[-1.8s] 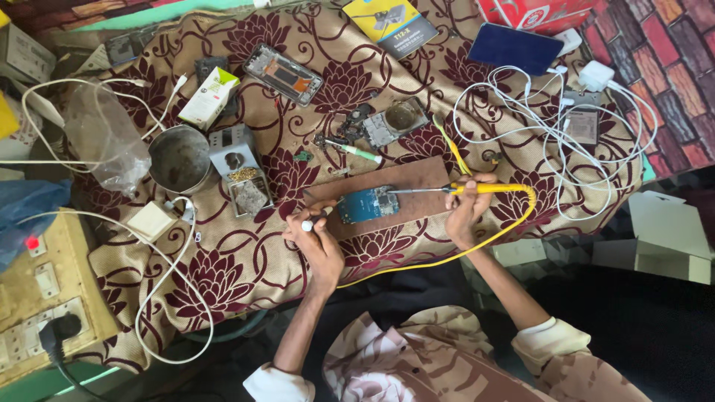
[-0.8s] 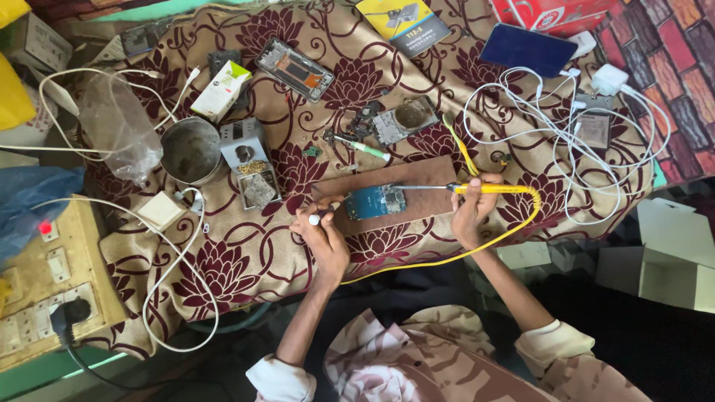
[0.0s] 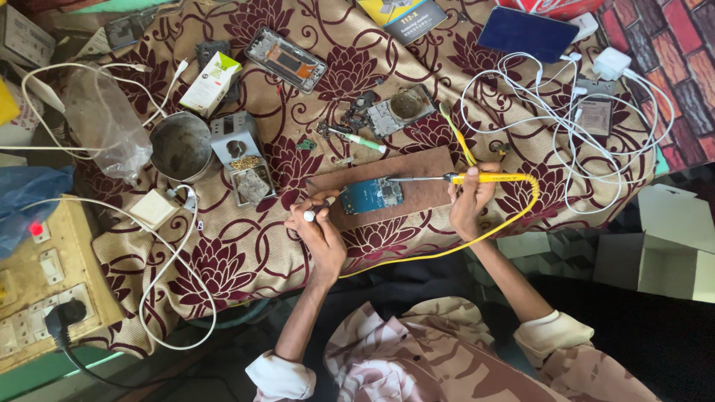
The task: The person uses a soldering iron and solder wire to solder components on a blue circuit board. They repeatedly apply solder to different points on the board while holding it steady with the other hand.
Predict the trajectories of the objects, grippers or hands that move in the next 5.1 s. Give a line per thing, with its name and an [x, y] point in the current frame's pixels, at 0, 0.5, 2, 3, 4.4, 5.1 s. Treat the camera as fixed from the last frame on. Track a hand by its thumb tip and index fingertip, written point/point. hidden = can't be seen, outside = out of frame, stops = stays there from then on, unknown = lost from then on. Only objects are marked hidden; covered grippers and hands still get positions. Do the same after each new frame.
yellow soldering iron: [465, 178] [466, 178] [454, 158] [419, 138] [461, 113] [460, 100]
small screwdriver with white cap: [322, 207] [320, 206] [326, 203] [324, 192] stops
left hand: [320, 209]/[321, 205] [320, 210]/[320, 204] [326, 206]/[325, 198] [321, 194]/[322, 187] stops
right hand: [473, 168]/[471, 172] [476, 168]/[474, 173] [445, 146]/[452, 153] [397, 135]/[413, 135] [449, 102]/[452, 105] [443, 90]/[450, 96]

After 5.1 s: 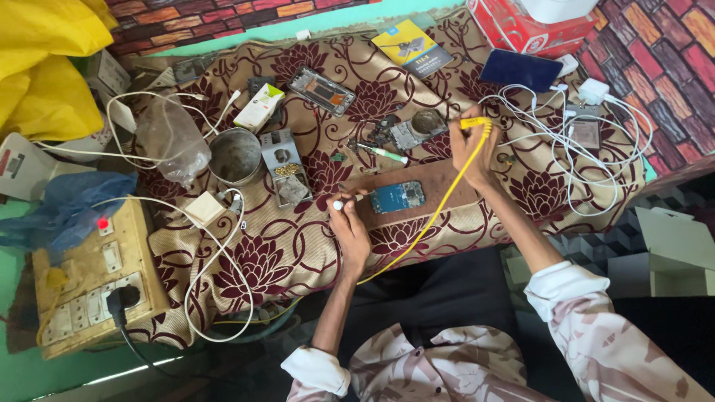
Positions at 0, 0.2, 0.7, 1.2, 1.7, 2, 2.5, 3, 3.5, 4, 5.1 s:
yellow soldering iron: [468, 123] [458, 122] [478, 145] [474, 173] [480, 192] [481, 208] [483, 203] [480, 200] [478, 200] [487, 201] [485, 203]
small screwdriver with white cap: [350, 200] [349, 200] [347, 201] [342, 206] [346, 212] stops
left hand: [347, 201]/[350, 198] [347, 201]/[350, 198] [346, 201]/[349, 198] [341, 205]/[343, 203] [344, 212]/[347, 210] stops
right hand: [453, 115]/[459, 120] [444, 115]/[450, 126] [477, 128]/[476, 139] [481, 174]/[475, 168] [491, 185]/[479, 184] [492, 201]/[485, 198] [496, 198]/[487, 197] [489, 197]/[481, 195] [486, 194]/[480, 195] [499, 194]/[491, 195] [493, 197]/[495, 197]

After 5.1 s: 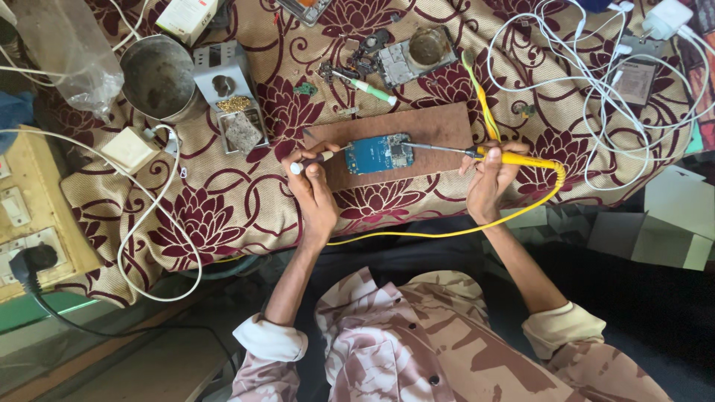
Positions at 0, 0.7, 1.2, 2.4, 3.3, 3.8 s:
yellow soldering iron: [485, 154] [487, 151] [486, 150] [480, 131] [468, 104] [470, 82]
right hand: [496, 150]/[499, 148] [500, 145]/[503, 144] [494, 145]/[497, 144] [463, 121]/[475, 128] [444, 92]/[473, 88] [445, 83]/[482, 62]

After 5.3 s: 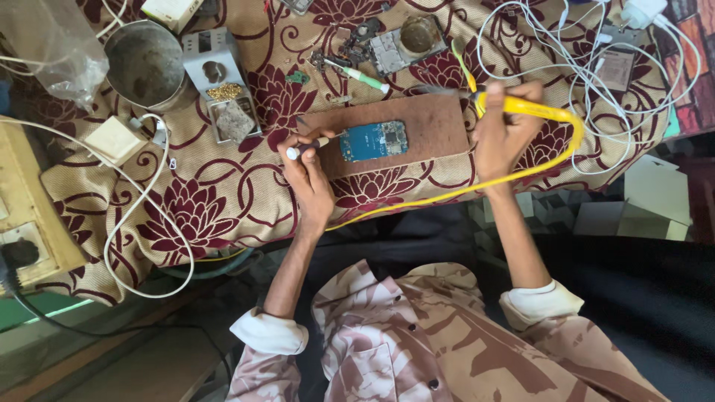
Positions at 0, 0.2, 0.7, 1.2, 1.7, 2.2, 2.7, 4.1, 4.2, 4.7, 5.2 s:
yellow soldering iron: [498, 103] [521, 71] [469, 41] [465, 54] [482, 111] [469, 143] [469, 138] [477, 143] [476, 143] [475, 144] [481, 143]
right hand: [494, 85]/[500, 101] [513, 59]/[519, 66] [456, 27]/[460, 38] [449, 39]/[458, 54] [472, 106]/[482, 96] [477, 131]/[468, 132] [477, 131]/[472, 133] [487, 131]/[486, 136] [485, 132]/[483, 137] [483, 135]/[481, 140] [493, 133]/[491, 137]

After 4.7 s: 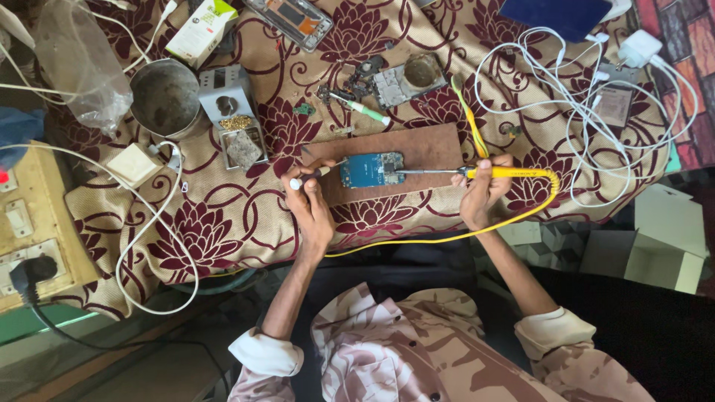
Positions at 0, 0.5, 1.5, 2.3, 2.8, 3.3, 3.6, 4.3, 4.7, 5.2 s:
yellow soldering iron: [477, 172] [484, 171] [482, 171] [468, 165] [475, 139] [497, 104] [485, 74] [483, 55] [471, 67] [495, 116]
right hand: [485, 164]/[483, 168] [495, 162]/[494, 165] [490, 163]/[490, 166] [457, 150]/[471, 165] [464, 127]/[473, 142] [490, 91]/[490, 100] [482, 63]/[481, 68] [474, 44]/[475, 54] [454, 57]/[453, 67] [502, 113]/[495, 105]

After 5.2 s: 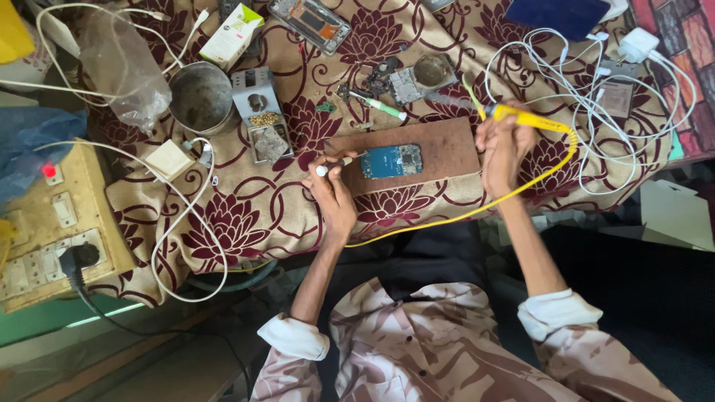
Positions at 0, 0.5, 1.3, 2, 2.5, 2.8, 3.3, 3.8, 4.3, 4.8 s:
yellow soldering iron: [503, 113] [499, 158] [489, 159] [485, 162] [482, 157] [497, 150] [498, 154] [495, 156] [485, 155] [496, 154]
right hand: [510, 109]/[503, 102] [520, 147]/[505, 147] [501, 150]/[489, 157] [482, 149]/[479, 156] [467, 147]/[468, 151] [513, 140]/[502, 143] [515, 142]/[503, 146] [505, 142]/[495, 152] [477, 144]/[477, 149] [505, 143]/[494, 149]

